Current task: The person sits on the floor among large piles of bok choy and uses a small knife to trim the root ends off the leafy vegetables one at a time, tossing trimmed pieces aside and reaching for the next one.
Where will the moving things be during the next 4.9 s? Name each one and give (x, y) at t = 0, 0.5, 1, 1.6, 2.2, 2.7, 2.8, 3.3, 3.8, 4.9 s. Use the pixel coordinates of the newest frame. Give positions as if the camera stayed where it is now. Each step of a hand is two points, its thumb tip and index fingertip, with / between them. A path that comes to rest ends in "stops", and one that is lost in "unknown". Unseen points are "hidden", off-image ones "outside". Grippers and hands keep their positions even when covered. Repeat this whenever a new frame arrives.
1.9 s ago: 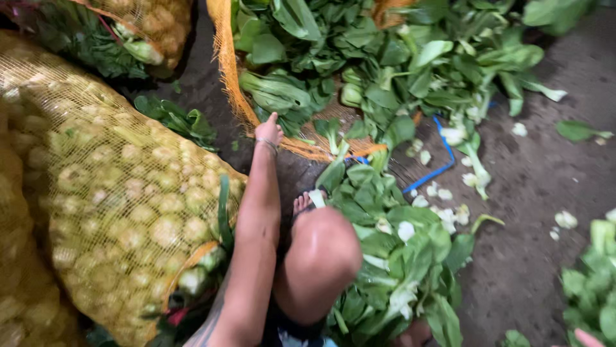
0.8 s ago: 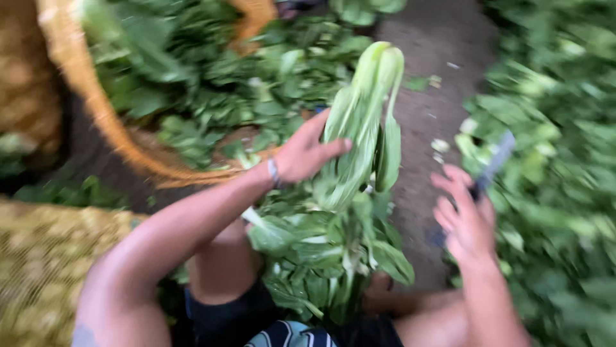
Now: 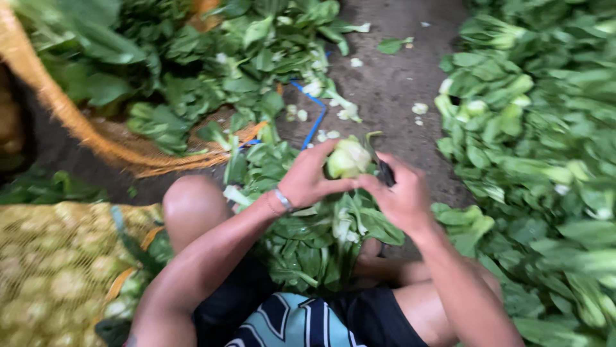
small black-handled knife: (382, 168) (359, 187) (359, 192) (364, 196) (413, 182) (390, 201) (394, 203) (387, 198) (398, 206) (422, 194)
large bok choy head: (346, 164) (340, 171) (343, 176) (343, 182) (349, 207) (350, 199) (349, 202) (354, 198) (362, 212) (376, 182)
left hand: (357, 188)/(349, 142) (342, 194)/(338, 149) (350, 208)/(343, 157) (349, 205)/(342, 160) (354, 241)/(353, 187) (353, 224)/(355, 181) (351, 222)/(355, 183) (348, 212)/(353, 187) (344, 224)/(357, 197) (337, 201)/(335, 168)
right hand: (356, 180)/(371, 154) (359, 193)/(376, 186) (358, 199)/(380, 194) (358, 202)/(383, 195) (397, 196)/(405, 184) (363, 212)/(366, 188) (368, 215)/(368, 192) (353, 220)/(367, 185) (367, 239)/(369, 197) (393, 199)/(414, 173)

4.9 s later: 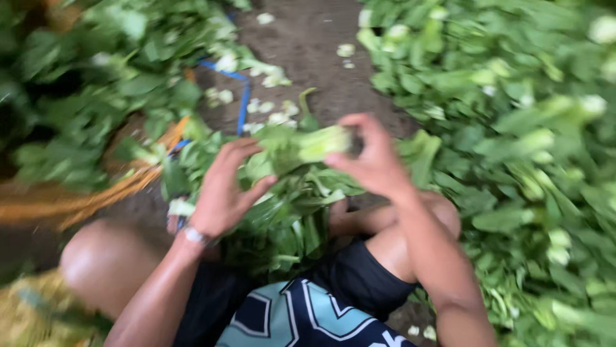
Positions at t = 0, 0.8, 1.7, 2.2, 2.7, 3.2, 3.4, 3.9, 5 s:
small black-handled knife: (355, 145) hidden (359, 160) (357, 152) (355, 144) (340, 63) (375, 81) (334, 134) (308, 177)
large bok choy head: (306, 147) (539, 25) hidden hidden hidden hidden hidden hidden hidden
pale-stemmed bok choy head: (58, 162) (58, 162) (58, 162) (58, 162) (50, 130) (283, 101) (312, 132) (298, 143) (284, 167)
left hand: (274, 181)/(259, 148) (257, 186)/(247, 157) (88, 160)/(96, 167) (80, 155)/(78, 189) (70, 128)/(69, 128) (251, 139)/(263, 116) (281, 160)/(292, 139) (309, 181)/(292, 112) (295, 192)/(289, 149)
right hand: (329, 159)/(341, 125) outside (353, 165)/(343, 156) (353, 154)/(349, 150) (347, 149)/(340, 141) (350, 53)/(317, 65) (365, 99)/(345, 98) (300, 157)/(307, 131) (303, 187)/(331, 167)

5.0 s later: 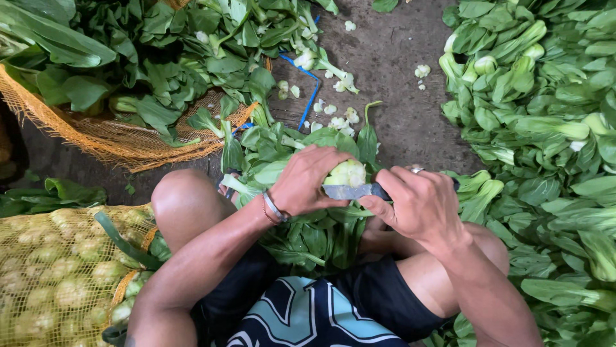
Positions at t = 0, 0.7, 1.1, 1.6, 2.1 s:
small black-handled knife: (364, 192) (397, 192) (388, 184) (396, 177) (355, 205)
pale-stemmed bok choy head: (345, 176) (351, 196) (347, 188) (320, 147) (340, 205)
left hand: (346, 202)/(352, 160) (353, 221)/(358, 154) (346, 206)/(347, 158) (331, 169)/(325, 125) (331, 222)/(325, 173)
right hand: (358, 201)/(388, 188) (368, 223)/(369, 174) (355, 205)/(368, 177) (362, 198)/(378, 159) (329, 217)/(342, 192)

